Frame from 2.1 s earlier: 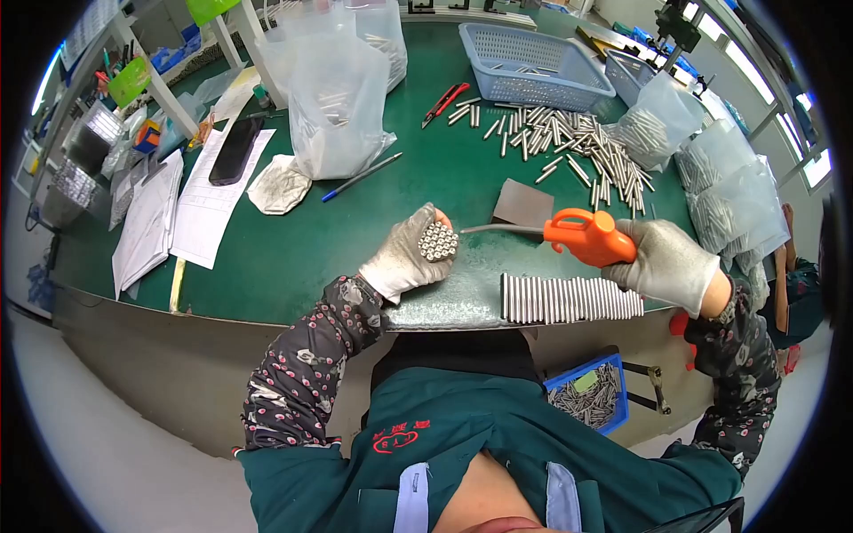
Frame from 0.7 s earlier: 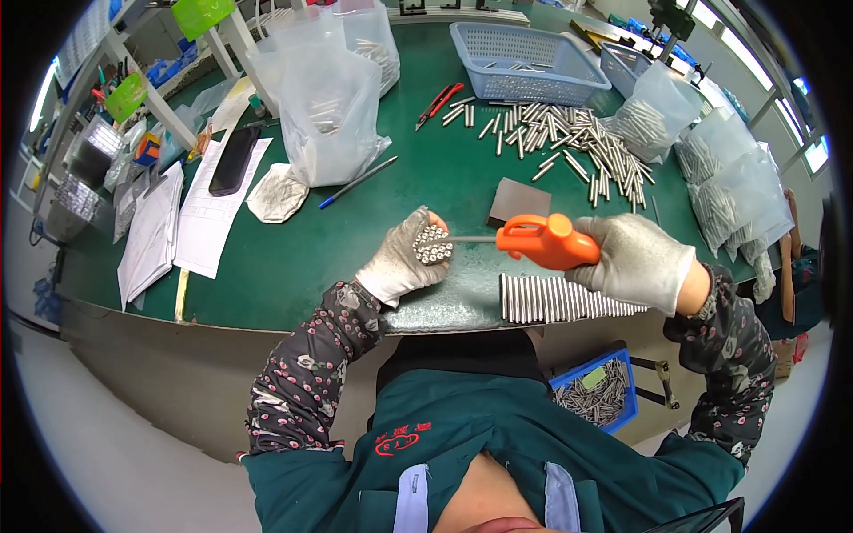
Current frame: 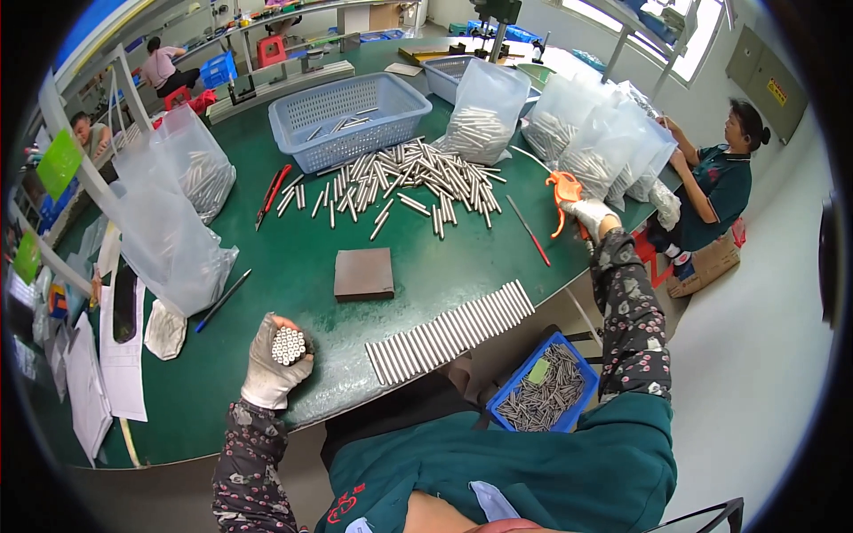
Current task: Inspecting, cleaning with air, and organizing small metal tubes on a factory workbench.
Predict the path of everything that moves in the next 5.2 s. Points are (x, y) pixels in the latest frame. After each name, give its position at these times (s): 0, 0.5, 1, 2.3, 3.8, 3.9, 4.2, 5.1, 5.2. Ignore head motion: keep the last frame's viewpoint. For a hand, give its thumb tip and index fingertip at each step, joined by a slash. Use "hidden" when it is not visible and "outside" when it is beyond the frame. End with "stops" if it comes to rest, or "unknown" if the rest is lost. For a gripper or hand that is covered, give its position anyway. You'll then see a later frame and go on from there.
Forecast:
orange air blow gun: (565, 193) (544, 200) stops
bundle of small metal tubes: (288, 346) (287, 346) (292, 338) (296, 306) (246, 338) (282, 342) (286, 344) (279, 340) (279, 341)
left hand: (311, 361)/(294, 333) (313, 360)/(294, 331) (324, 347)/(293, 302) (294, 365)/(256, 324) (267, 330)/(241, 310) (297, 344)/(278, 312) (309, 359)/(273, 300) (305, 351)/(271, 299) (306, 350)/(270, 297)
right hand: (557, 203)/(565, 215) (542, 208)/(551, 198) (298, 353)/(297, 297) (271, 273)/(279, 277) (290, 324)/(296, 312) (300, 339)/(301, 322) (302, 343)/(302, 327) (295, 341)/(287, 326) (294, 343)/(288, 331)

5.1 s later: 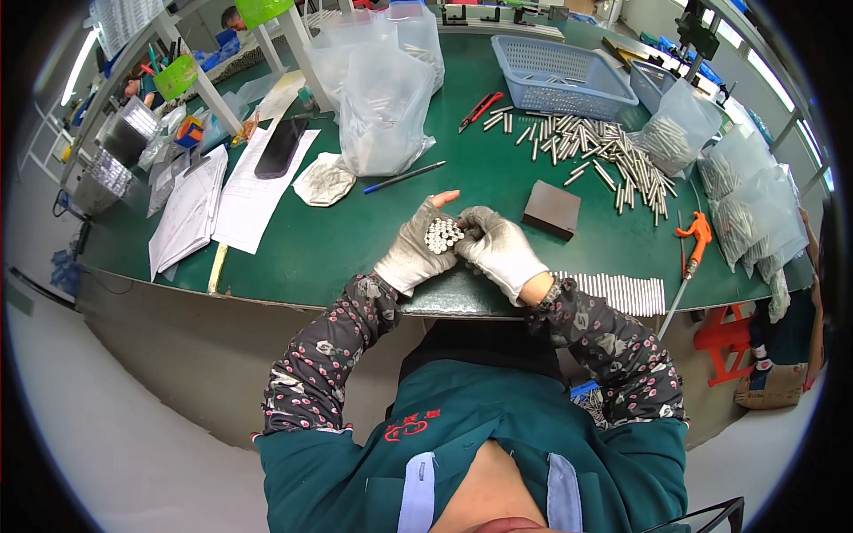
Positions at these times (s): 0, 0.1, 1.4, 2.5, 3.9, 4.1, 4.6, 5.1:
left hand: (462, 256)/(454, 196) (463, 256)/(453, 194) (458, 260)/(461, 209) (455, 269)/(437, 192) (457, 265)/(419, 176) (457, 265)/(418, 178) (456, 262)/(430, 178) (459, 257)/(434, 177)
right hand: (461, 242)/(457, 226) (459, 243)/(456, 231) (498, 177)/(497, 177) (499, 175)/(492, 168) (456, 241)/(447, 231) (449, 242)/(446, 233) (455, 242)/(452, 234) (465, 223)/(463, 212)

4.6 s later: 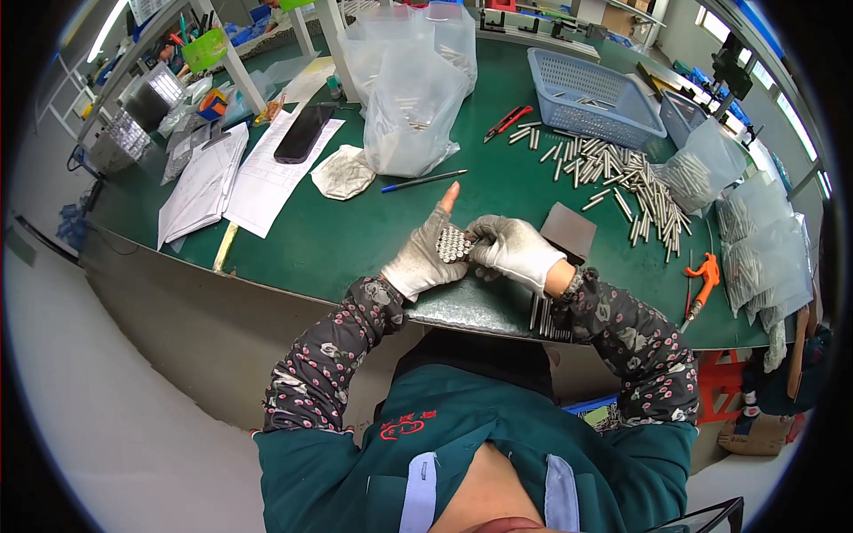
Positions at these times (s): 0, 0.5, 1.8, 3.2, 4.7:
right hand: (467, 253)/(465, 245) (480, 235)/(480, 224) (505, 138)/(505, 133) (458, 238)/(452, 229) (466, 223)/(460, 208)

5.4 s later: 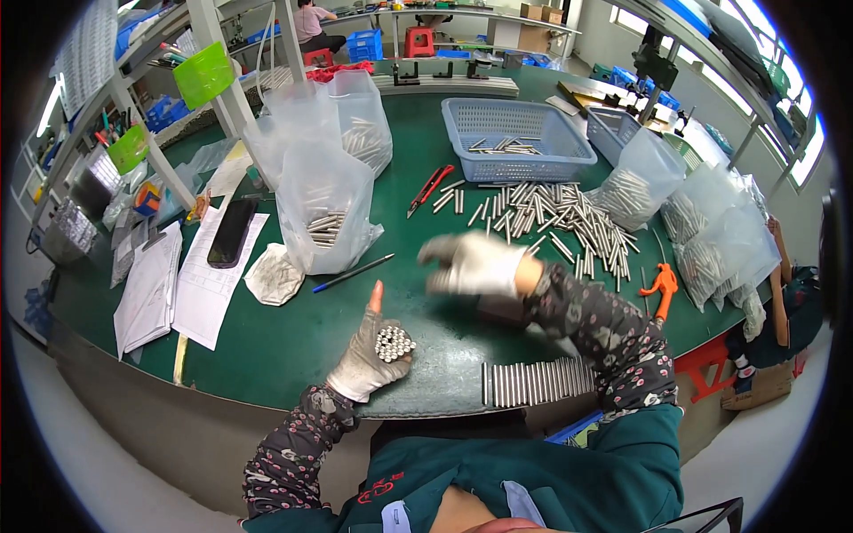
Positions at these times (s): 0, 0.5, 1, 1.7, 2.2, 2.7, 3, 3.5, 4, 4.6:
bundle of small metal tubes: (393, 344) (398, 325) (394, 324) (394, 322) (396, 322) (399, 320) (398, 318) (399, 319) (397, 324) (422, 315)
left hand: (409, 362)/(372, 282) (409, 353)/(382, 276) (414, 358)/(384, 280) (416, 356)/(397, 300) (407, 344)/(392, 306) (413, 344)/(399, 300) (412, 344)/(397, 291) (417, 344)/(391, 280) (414, 351)/(397, 283) (445, 343)/(436, 279)
right hand: (435, 272)/(431, 251) (396, 341)/(392, 309) (397, 339)/(395, 307) (397, 335)/(395, 307) (402, 337)/(395, 308) (401, 337)/(396, 308) (399, 334)/(396, 304) (401, 336)/(398, 306) (402, 342)/(397, 307) (425, 330)/(423, 296)

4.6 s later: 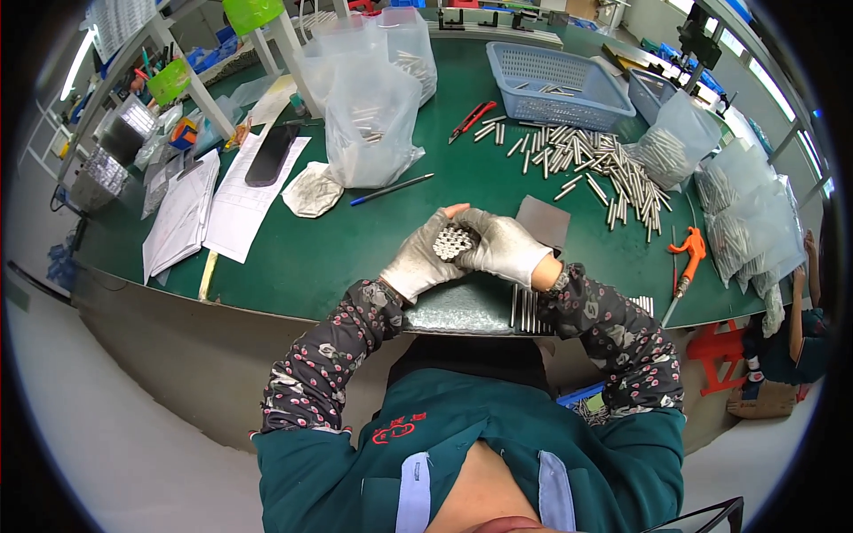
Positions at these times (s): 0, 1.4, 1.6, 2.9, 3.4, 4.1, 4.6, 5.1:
bundle of small metal tubes: (452, 241) (440, 253) (437, 256) (449, 246) (459, 247) stops
flat gray filing stick: hidden hidden hidden (577, 198) (484, 211) (468, 239) (468, 243) (468, 250)
left hand: (472, 272)/(468, 207) (455, 276)/(456, 211) (452, 278)/(455, 213) (461, 270)/(462, 212) stops
right hand: (454, 255)/(455, 223) (685, 214)/(683, 208) (691, 231)/(691, 224) (594, 211)/(590, 216) (492, 217)/(510, 210) (486, 223)/(505, 211) (490, 227)/(505, 213) (491, 231)/(509, 221)

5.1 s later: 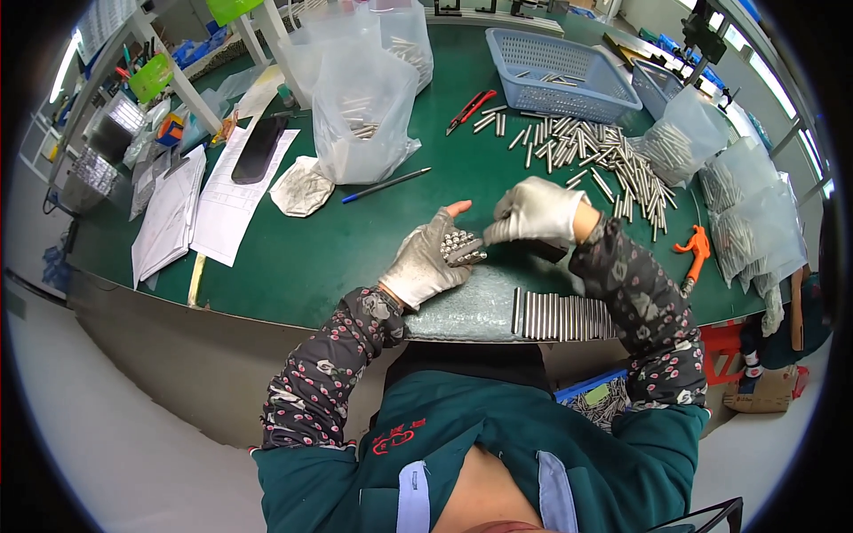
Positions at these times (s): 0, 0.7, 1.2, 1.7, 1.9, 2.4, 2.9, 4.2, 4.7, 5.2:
flat gray filing stick: (468, 248) (482, 231) (500, 222) (517, 216) (473, 249) (461, 247) (460, 244) (468, 223) (481, 216) (491, 208)
left hand: (467, 270)/(468, 203) (466, 270)/(471, 206) (467, 272)/(475, 212) (469, 272)/(478, 220) (466, 272)/(469, 206) (463, 274)/(447, 187) stops
right hand: (494, 229)/(511, 217) (503, 231)/(522, 218) (516, 227)/(534, 215) (529, 220)/(548, 211) (501, 233)/(516, 224) (483, 233)/(498, 216) (483, 234)/(498, 215) (486, 223)/(506, 214) (492, 220)/(514, 208) (500, 213)/(518, 203)

